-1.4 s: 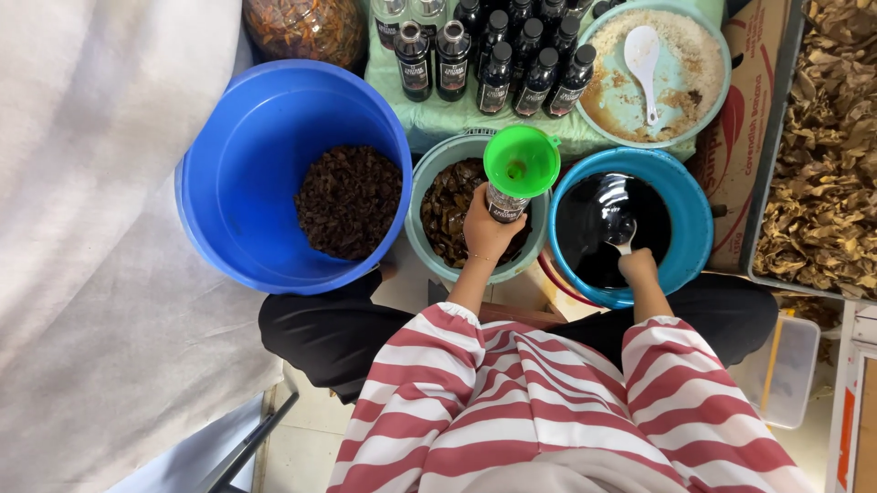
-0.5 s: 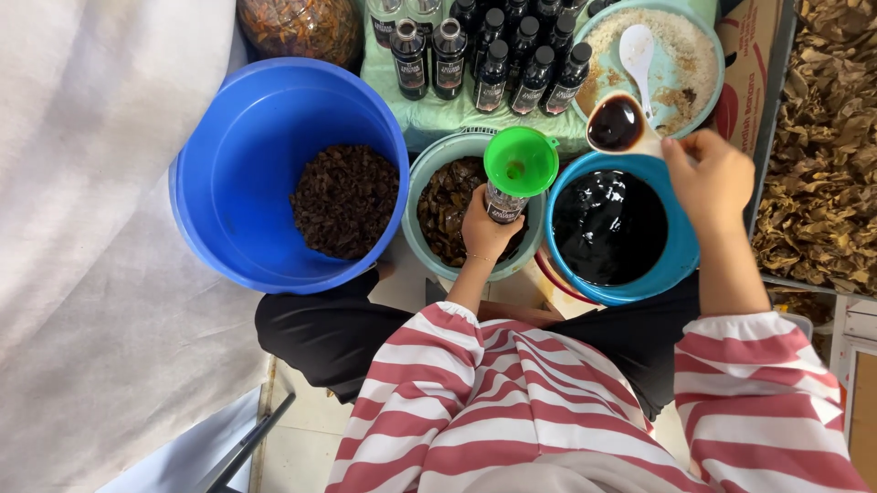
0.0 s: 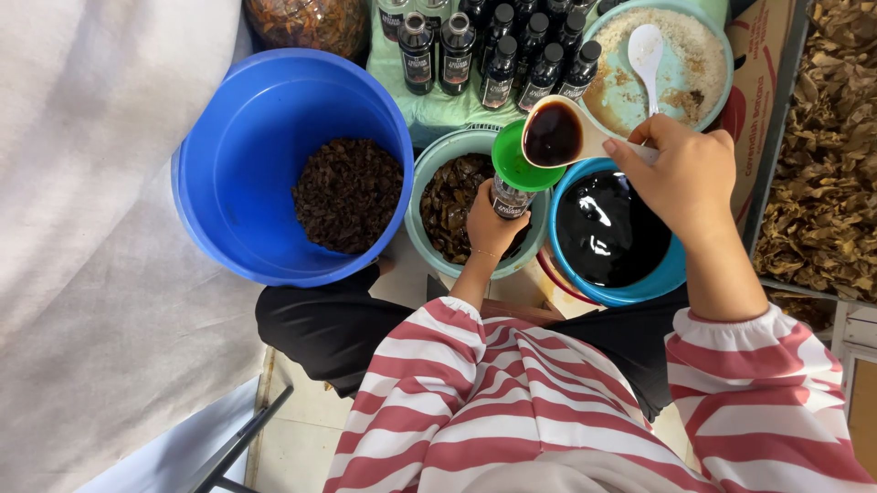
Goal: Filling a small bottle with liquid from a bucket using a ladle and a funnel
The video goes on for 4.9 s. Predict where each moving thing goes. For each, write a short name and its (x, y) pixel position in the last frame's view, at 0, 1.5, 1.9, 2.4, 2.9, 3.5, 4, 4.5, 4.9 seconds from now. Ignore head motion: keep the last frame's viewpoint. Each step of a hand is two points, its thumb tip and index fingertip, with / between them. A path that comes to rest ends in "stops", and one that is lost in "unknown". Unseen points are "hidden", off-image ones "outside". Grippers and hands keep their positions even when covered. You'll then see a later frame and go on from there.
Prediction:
white plastic ladle: (578, 140) (576, 137) (638, 197) (593, 223) (627, 164) (594, 138) (583, 138) (570, 143) (632, 133)
right hand: (611, 143)/(640, 149) (594, 158)/(638, 165) (648, 225)/(663, 218) (599, 245)/(599, 248) (657, 185)/(661, 186) (633, 156)/(655, 141) (620, 156)/(650, 149) (609, 155)/(638, 161) (639, 169)/(661, 165)

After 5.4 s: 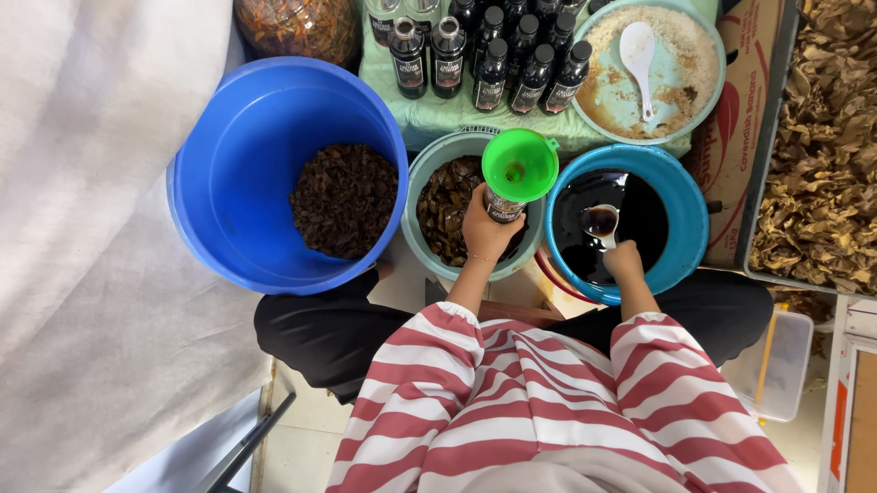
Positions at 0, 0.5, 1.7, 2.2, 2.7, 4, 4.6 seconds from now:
white plastic ladle: (604, 229) (628, 184) (576, 139) (562, 146) (620, 190) (633, 184) (585, 150)
right hand: (616, 253)/(624, 248) (647, 199)/(652, 211) (606, 150)/(644, 158) (589, 174)/(635, 174) (611, 218)/(618, 214) (637, 215)/(648, 215) (616, 181)/(638, 178)

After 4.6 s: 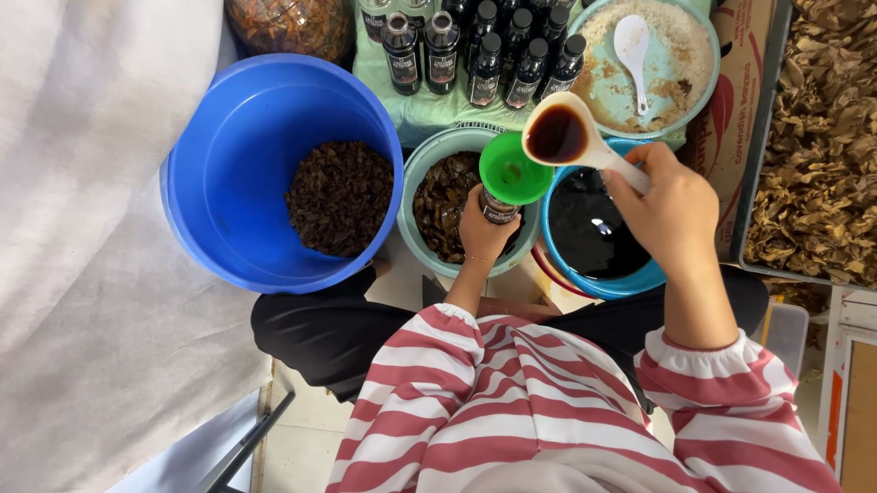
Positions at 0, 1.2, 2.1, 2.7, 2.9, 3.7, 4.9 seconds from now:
white plastic ladle: (580, 142) (565, 149) (565, 149) (556, 159) (592, 137) (595, 220) (569, 155)
right hand: (611, 173)/(633, 170) (596, 182)/(618, 176) (599, 186)/(620, 179) (603, 187)/(617, 190) (607, 183)/(632, 175) (608, 243)/(613, 237) (604, 189)/(620, 184)

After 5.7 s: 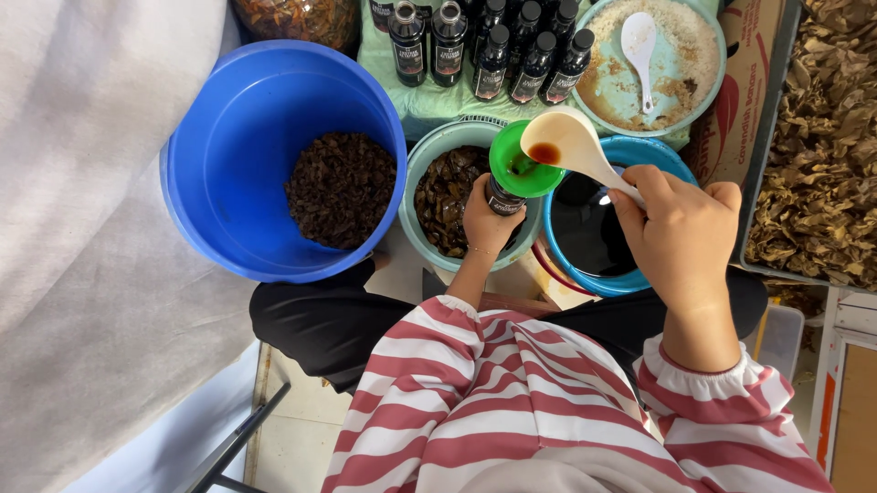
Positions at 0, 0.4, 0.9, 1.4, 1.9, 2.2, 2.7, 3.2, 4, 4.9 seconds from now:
white plastic ladle: (578, 151) (586, 146) (580, 146) (574, 145) (621, 118) (519, 211) (509, 224) (503, 245) stops
green funnel: (525, 162) (524, 161) (524, 159) (524, 160) (515, 159) (495, 149) (497, 130) (514, 132) (550, 141) (626, 101)
small labelled bottle with dark liquid: (504, 200) (503, 201) (504, 200) (503, 201) (497, 200) (480, 193) (481, 180) (493, 183) (501, 178) (466, 188)
left hand: (522, 208)/(494, 177) (521, 209)/(492, 178) (522, 207)/(492, 176) (523, 206)/(493, 177) (518, 206)/(488, 175) (501, 195)/(470, 162) (501, 187)/(468, 153) (514, 192)/(480, 153) (526, 197)/(492, 159) (494, 202)/(462, 172)
right hand: (622, 183)/(634, 183) (620, 184)/(637, 183) (619, 180)/(631, 178) (609, 178)/(623, 178) (623, 168)/(636, 158) (541, 230)/(539, 215) (527, 246)/(520, 237) (567, 148)/(550, 167) (590, 130)/(577, 125) (642, 99)/(653, 98)

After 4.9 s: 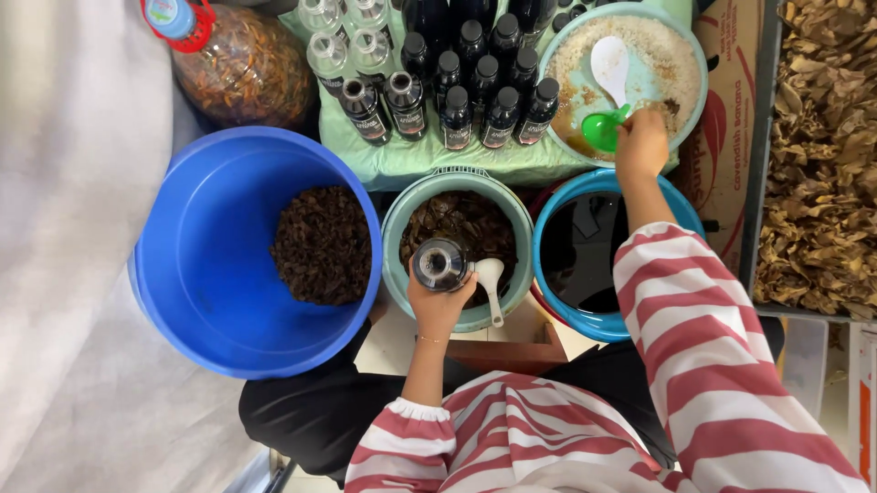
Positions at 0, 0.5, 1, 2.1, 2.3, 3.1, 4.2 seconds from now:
green funnel: (603, 130) (582, 142) stops
small labelled bottle with dark liquid: (440, 266) (445, 256) (437, 248) (427, 227) (435, 236) (492, 263) (508, 270)
black bottle cap: hidden hidden hidden hidden outside (499, 263) (524, 262)
left hand: (472, 277)/(434, 249) (475, 266)/(438, 243) (475, 246)/(429, 224) (455, 220)/(416, 204) (461, 227)/(420, 207) (516, 281)/(479, 241) (528, 292)/(491, 254)
right hand: (619, 129)/(631, 128) (582, 158)/(582, 162) (593, 108)/(604, 104) (574, 9)/(578, 2) outside (502, 284)/(483, 244) (534, 289)/(513, 245)

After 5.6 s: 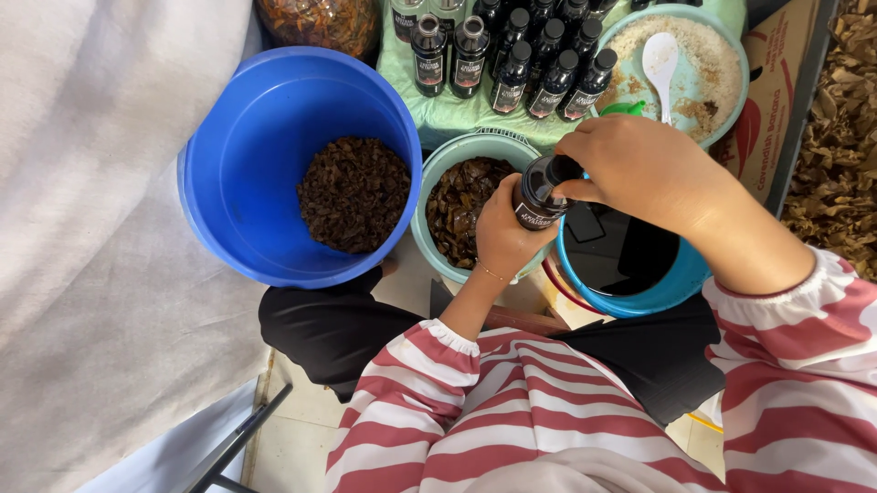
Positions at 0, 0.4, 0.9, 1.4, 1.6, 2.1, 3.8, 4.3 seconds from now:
small labelled bottle with dark liquid: (541, 196) (533, 195) (480, 143) (386, 36) (358, 4) (381, 42) (394, 48) (394, 48)
black bottle cap: (565, 170) (554, 171) (492, 101) outside outside (376, 12) (390, 19) (390, 19)
empty clear labelled bottle: (448, 12) (448, 12) (448, 12) hidden hidden hidden hidden (517, 204)
left hand: (558, 219)/(527, 180) (549, 218)/(520, 179) (511, 223)/(467, 170) (471, 245)/(465, 230) (476, 242)/(471, 229) (482, 238)/(476, 226) (483, 223)/(462, 197) (534, 230)/(488, 185)
right hand: (561, 193)/(564, 160) (558, 198)/(542, 166) (512, 137)/(496, 107) unknown

